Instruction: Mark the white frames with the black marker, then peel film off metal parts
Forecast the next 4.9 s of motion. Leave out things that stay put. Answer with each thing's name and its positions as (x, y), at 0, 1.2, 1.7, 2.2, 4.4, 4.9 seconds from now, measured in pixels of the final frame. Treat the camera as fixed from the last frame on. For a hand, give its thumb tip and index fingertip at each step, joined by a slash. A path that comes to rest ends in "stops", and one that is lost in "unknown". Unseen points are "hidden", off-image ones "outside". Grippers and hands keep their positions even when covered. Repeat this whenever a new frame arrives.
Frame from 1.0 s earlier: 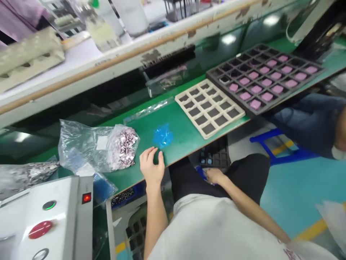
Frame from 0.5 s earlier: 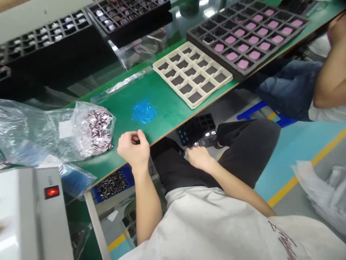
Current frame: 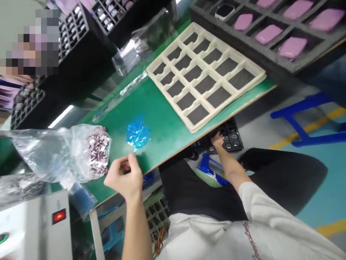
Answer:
black compartment tray: (221, 139) hidden hidden (232, 138) hidden hidden
left hand: (132, 154)/(133, 158) (132, 160)/(129, 162) (132, 160)/(129, 162) (133, 156)/(132, 161) (123, 163)/(124, 160) (123, 165)/(122, 160)

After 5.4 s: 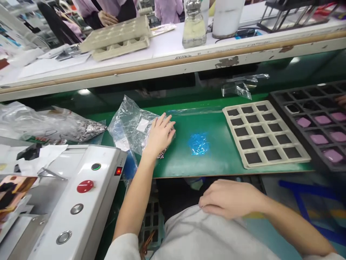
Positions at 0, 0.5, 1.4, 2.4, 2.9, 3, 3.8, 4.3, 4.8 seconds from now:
clear plastic bag of pink metal parts: (142, 129) (140, 128) (131, 135) (128, 128) (128, 128) (128, 128) (128, 128) (133, 134) (132, 133)
small pink metal part: hidden hidden hidden (161, 108) (159, 105) (160, 106) (171, 122) (176, 128) (176, 127)
left hand: (173, 130)/(176, 125) (167, 128)/(170, 125) (170, 124)/(173, 125) (162, 107)/(159, 110) (161, 105)/(159, 110) (161, 105)/(159, 110) (165, 123)/(163, 120) (157, 154)/(157, 152) (139, 144)/(139, 147)

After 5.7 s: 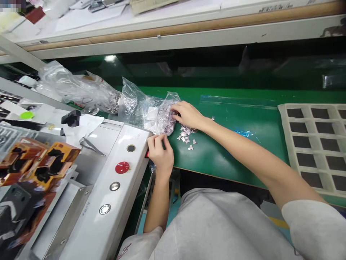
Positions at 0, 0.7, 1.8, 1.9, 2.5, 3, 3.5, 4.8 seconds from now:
left hand: (164, 136)/(167, 136) (168, 137)/(171, 138) (191, 113)/(197, 112) (197, 111)/(202, 111) (213, 119)/(212, 116) (201, 121)/(204, 121) (207, 115)/(205, 114) (212, 117)/(206, 114)
right hand: (174, 116)/(170, 113) (175, 144)/(178, 127) (199, 112)/(197, 114) (210, 100)/(205, 101) (212, 98)/(209, 98) (215, 96)/(210, 98) (214, 104)/(212, 106) (211, 113)/(207, 117)

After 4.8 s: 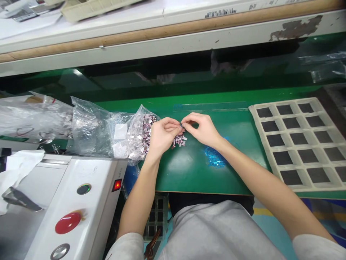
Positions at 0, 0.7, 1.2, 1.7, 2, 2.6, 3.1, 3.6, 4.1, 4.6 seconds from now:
small pink metal part: (182, 126) (186, 125) (191, 127) hidden hidden hidden hidden hidden hidden hidden
small pink metal part: hidden hidden hidden hidden (176, 121) (172, 114) (173, 114) (175, 117) (189, 125) hidden
left hand: (185, 128)/(180, 125) (185, 130)/(180, 123) (182, 130)/(184, 131) (179, 124)/(184, 122) (178, 120)/(176, 119) (175, 113)/(168, 118) (177, 114)/(170, 117) (179, 117)/(173, 117) (179, 129)/(179, 130) (178, 127)/(179, 130)
right hand: (184, 124)/(181, 128) (188, 123)/(182, 122) (193, 124)/(191, 122) (185, 105)/(181, 104) (185, 106)/(182, 107) (174, 112)/(175, 113) (175, 113)/(175, 114) (178, 116)/(173, 112) (193, 122)/(189, 120) (182, 102)/(180, 102)

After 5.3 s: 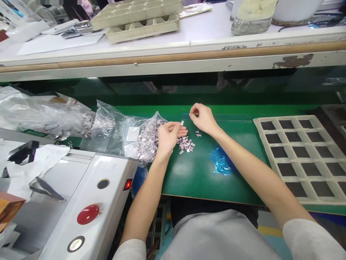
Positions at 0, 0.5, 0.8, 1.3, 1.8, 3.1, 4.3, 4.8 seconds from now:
small pink metal part: (182, 123) (183, 123) (183, 123) (187, 125) (192, 131) (192, 131) hidden hidden
left hand: (181, 122)/(182, 125) (182, 121)/(182, 124) (183, 121)/(182, 124) (185, 122)/(185, 125) (185, 136)/(182, 137) (179, 129)/(181, 132) (182, 119)/(180, 122) (185, 120)/(182, 122)
right hand: (191, 114)/(190, 115) (185, 121)/(186, 122) (185, 121)/(185, 123) (189, 123)/(184, 120) (193, 130)/(192, 127) (192, 115)/(190, 117) (184, 119)/(184, 121) (184, 123)/(181, 118)

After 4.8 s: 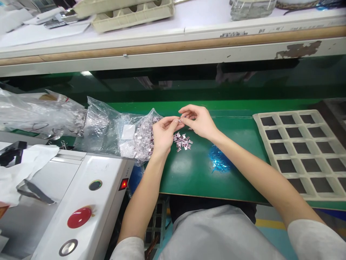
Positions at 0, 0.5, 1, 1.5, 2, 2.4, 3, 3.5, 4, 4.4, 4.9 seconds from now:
small pink metal part: (180, 119) (189, 129) (190, 127) (190, 127) hidden hidden hidden hidden hidden hidden hidden
small pink metal part: hidden hidden hidden hidden (175, 122) (176, 123) (177, 123) (179, 123) (186, 129) hidden hidden
left hand: (182, 117)/(179, 119) (177, 135)/(179, 133) (177, 135)/(180, 136) (180, 129)/(183, 128) (182, 127)/(175, 121) (184, 127)/(175, 123) (184, 126)/(175, 124) (184, 128)/(176, 124) (184, 133)/(182, 129) (182, 136)/(183, 135) (181, 129)/(178, 127)
right hand: (181, 119)/(178, 115) (192, 126)/(187, 126) (189, 112)/(186, 113) (189, 109)/(184, 111) (182, 114)/(182, 116) (179, 120)/(178, 124) (180, 120)/(178, 125) (181, 121)/(175, 120) (189, 127)/(186, 126) (189, 120)/(187, 119) (187, 110)/(183, 111)

